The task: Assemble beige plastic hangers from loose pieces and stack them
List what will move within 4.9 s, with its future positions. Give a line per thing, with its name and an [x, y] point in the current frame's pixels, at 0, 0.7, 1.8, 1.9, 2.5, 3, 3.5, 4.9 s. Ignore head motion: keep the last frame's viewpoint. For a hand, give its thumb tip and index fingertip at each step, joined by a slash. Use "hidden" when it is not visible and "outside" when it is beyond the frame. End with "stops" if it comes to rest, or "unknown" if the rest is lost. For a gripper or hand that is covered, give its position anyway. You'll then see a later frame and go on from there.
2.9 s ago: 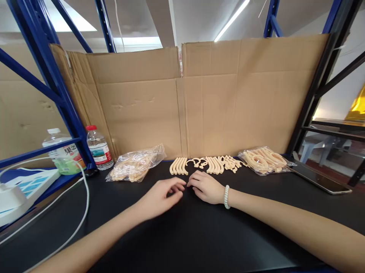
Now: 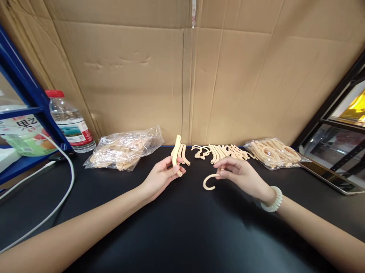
beige plastic hanger arm: [175, 155] [177, 168] [186, 190] [186, 190] [187, 192] [188, 194] [188, 191] [183, 173]
beige plastic hanger hook: [209, 178] [216, 171] [217, 171] [217, 171] [213, 170] [213, 174] [213, 175] [202, 163]
left hand: [182, 166]/[183, 161] [193, 179]/[187, 176] [201, 193]/[197, 199] [200, 193]/[198, 199] [202, 192]/[199, 199] [201, 195]/[200, 202] [201, 195]/[199, 201] [202, 184]/[202, 178]
right hand: [219, 172]/[214, 167] [217, 176]/[218, 182] [209, 189]/[207, 189] [210, 191]/[207, 190] [207, 188]/[207, 188] [205, 192]/[207, 193] [204, 192]/[207, 193] [214, 163]/[208, 155]

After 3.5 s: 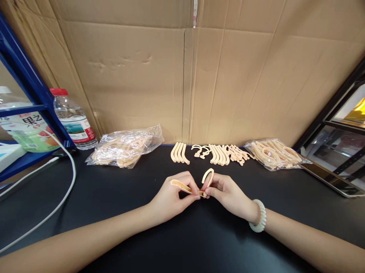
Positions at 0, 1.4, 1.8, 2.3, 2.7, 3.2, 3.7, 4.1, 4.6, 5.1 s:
beige plastic hanger arm: [186, 189] [182, 171] [180, 168] [180, 169] [179, 168] [177, 168] [179, 171] [179, 173] [182, 176] [182, 177]
beige plastic hanger hook: [212, 174] [202, 163] [201, 160] [201, 160] [200, 160] [199, 160] [200, 165] [198, 169] [201, 173] [200, 177]
beige plastic hanger arm: [217, 154] hidden hidden [224, 155] [219, 154] [217, 153] [214, 166] [215, 167] [216, 172] [217, 173]
left hand: [199, 193]/[197, 199] [200, 183]/[201, 177] [202, 179]/[200, 174] [201, 180]/[200, 176] [201, 181]/[198, 176] [200, 182]/[198, 177] [202, 186]/[198, 184] [201, 188]/[199, 186] [204, 191]/[202, 191] [204, 192]/[202, 192]
right hand: [202, 190]/[205, 192] [214, 163]/[207, 155] [214, 159]/[211, 161] [222, 149]/[216, 148] [221, 153]/[216, 154] [212, 170]/[210, 169] [205, 185]/[205, 180] [205, 183]/[205, 180] [204, 188]/[204, 186] [202, 189]/[205, 187]

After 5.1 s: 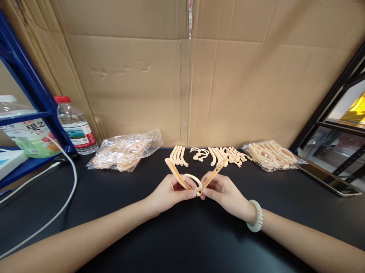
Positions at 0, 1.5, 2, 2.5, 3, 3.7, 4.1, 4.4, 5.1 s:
beige plastic hanger arm: [180, 180] [175, 172] [182, 184] [182, 181] [182, 179] [181, 179] [181, 177] stops
beige plastic hanger hook: [197, 179] [196, 163] [206, 166] [203, 167] [202, 165] stops
beige plastic hanger arm: [213, 175] [214, 180] [220, 183] [219, 179] [217, 178] stops
left hand: [201, 194]/[199, 193] [194, 179]/[190, 180] [176, 177]/[173, 174] [173, 181]/[174, 182] [173, 180]/[175, 178] [168, 179]/[171, 180] [169, 177]/[171, 178] [169, 178]/[172, 177] [166, 177]/[172, 170]
right hand: [199, 190]/[202, 189] [213, 173]/[217, 173] [224, 182]/[228, 181] [223, 179]/[226, 180] [223, 177]/[223, 179] [224, 176]/[226, 179] [227, 175]/[228, 179] stops

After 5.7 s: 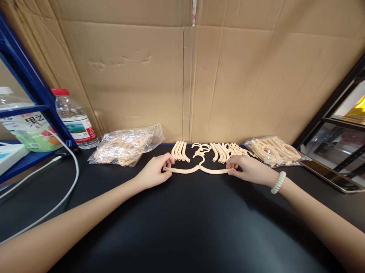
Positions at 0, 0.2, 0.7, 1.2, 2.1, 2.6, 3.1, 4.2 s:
beige plastic hanger arm: [173, 151] [173, 151] [173, 151] [173, 151] [172, 151] [167, 152] [167, 152] [187, 176]
beige plastic hanger hook: hidden hidden hidden hidden [202, 148] [209, 140] [214, 163] [228, 162]
left hand: [167, 172]/[173, 167] [167, 171]/[173, 167] [167, 169]/[172, 165] [170, 164]/[171, 163] [167, 158]/[176, 155] [172, 159]/[173, 158] [170, 155]/[169, 152] [198, 181]/[190, 179]
right hand: [229, 170]/[231, 174] [229, 171]/[230, 174] [229, 171]/[230, 174] [228, 167]/[230, 171] [202, 150]/[203, 149] [206, 140]/[209, 146] [219, 162]/[214, 161] [214, 175]/[212, 170]

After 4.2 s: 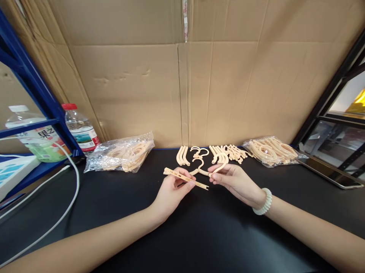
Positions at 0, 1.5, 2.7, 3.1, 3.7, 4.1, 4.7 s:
beige plastic hanger hook: [224, 164] [213, 166] [213, 167] [213, 168] [212, 166] [211, 165] [201, 167]
left hand: [197, 183]/[190, 181] [198, 186]/[191, 185] [199, 187]/[194, 188] [199, 187]/[194, 187] [197, 180]/[188, 179] [196, 177]/[188, 176] [196, 176]/[191, 177]
right hand: [211, 177]/[210, 172] [208, 181]/[209, 185] [207, 183]/[210, 186] [205, 184]/[209, 187] [206, 179]/[205, 185] [209, 177]/[206, 174] [216, 161]/[211, 161]

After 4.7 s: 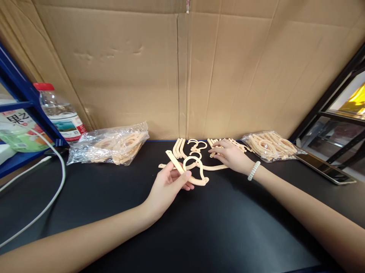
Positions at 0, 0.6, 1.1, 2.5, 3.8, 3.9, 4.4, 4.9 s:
beige plastic hanger arm: [184, 174] [184, 173] [181, 171] [184, 172] [180, 169] [178, 168] [168, 176] [183, 180]
beige plastic hanger hook: [199, 162] [199, 163] [196, 161] [195, 170] [199, 164] [199, 160] [195, 164] [201, 158]
beige plastic hanger arm: [213, 147] [225, 139] [214, 144] [209, 164] [212, 165] [221, 168] [214, 184] [220, 177]
left hand: [194, 171]/[188, 172] [193, 168]/[188, 173] [191, 168]/[187, 172] [201, 191]/[192, 176] [201, 182]/[191, 176] [196, 177]/[185, 174] [171, 162]/[165, 164] [180, 175]/[183, 176]
right hand: [214, 154]/[209, 154] [225, 140]/[219, 140] [221, 158]/[217, 159] [203, 185]/[201, 178] [199, 185]/[202, 182] [204, 182]/[207, 180] [226, 179]/[227, 179] [237, 175]/[237, 178]

